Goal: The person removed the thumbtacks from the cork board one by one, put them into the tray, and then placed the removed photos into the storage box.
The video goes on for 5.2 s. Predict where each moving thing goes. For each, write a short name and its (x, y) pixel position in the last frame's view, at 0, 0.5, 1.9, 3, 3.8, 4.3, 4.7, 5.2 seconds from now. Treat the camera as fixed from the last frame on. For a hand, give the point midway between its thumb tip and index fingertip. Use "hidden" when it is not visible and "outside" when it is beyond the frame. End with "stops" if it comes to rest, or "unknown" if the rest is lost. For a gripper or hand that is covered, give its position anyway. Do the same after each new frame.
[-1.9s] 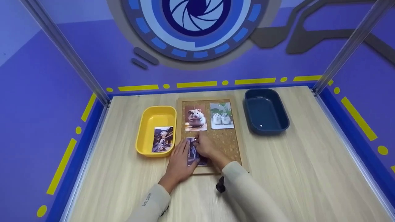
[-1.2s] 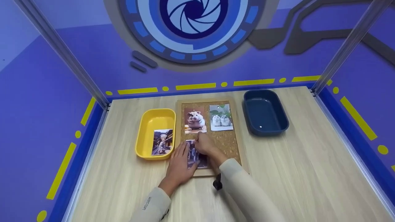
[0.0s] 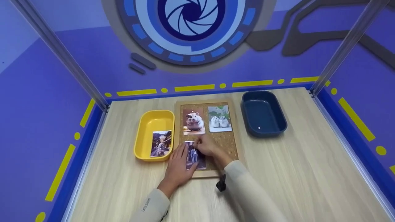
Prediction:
right hand: (199, 148) (198, 149) (253, 123) (270, 127) (255, 119) (219, 145) (206, 153) (204, 153)

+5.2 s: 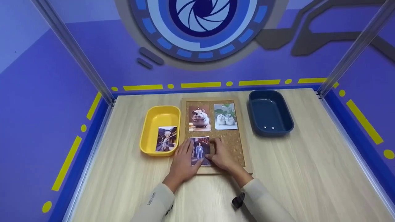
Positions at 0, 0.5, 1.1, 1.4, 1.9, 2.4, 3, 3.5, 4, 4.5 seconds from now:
left hand: (200, 151) (200, 151) (200, 151) (199, 153) (154, 140) (150, 141) stops
right hand: (209, 150) (208, 150) (208, 151) (208, 151) (207, 152) (208, 152) (209, 151) (211, 150) (211, 149) (215, 145)

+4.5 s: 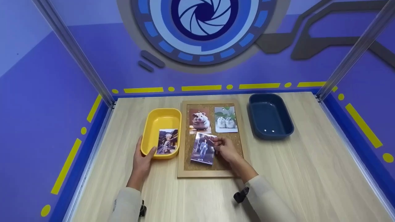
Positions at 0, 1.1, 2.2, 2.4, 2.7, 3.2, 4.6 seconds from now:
photo of a person in a blue outfit: (204, 149) (181, 137) (167, 143) stops
right hand: (216, 147) (196, 137) (181, 140) (178, 139) (180, 139) (192, 138) (229, 142)

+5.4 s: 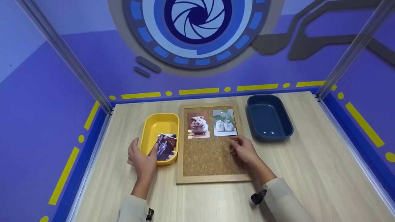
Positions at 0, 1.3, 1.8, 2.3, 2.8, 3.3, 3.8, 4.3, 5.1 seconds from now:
left hand: (151, 143) (223, 140) (222, 135) (220, 134) (219, 132) stops
right hand: (232, 143) (230, 132) (228, 131) (226, 128) (225, 126) (223, 123) (225, 121) (223, 118) (223, 117)

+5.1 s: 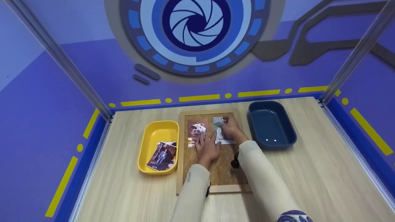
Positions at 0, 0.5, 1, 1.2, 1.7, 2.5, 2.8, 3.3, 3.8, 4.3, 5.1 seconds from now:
right hand: (224, 124) (225, 124) (224, 124) (224, 124) (225, 122) (226, 123) (225, 122) (225, 123) (223, 132) (234, 134) (267, 137)

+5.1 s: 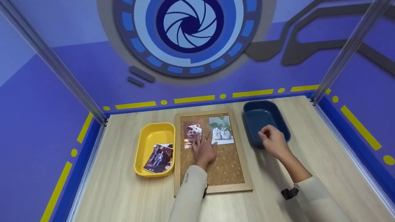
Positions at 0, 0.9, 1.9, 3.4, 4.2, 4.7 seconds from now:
right hand: (262, 136) (268, 141) (269, 135) (225, 138) stops

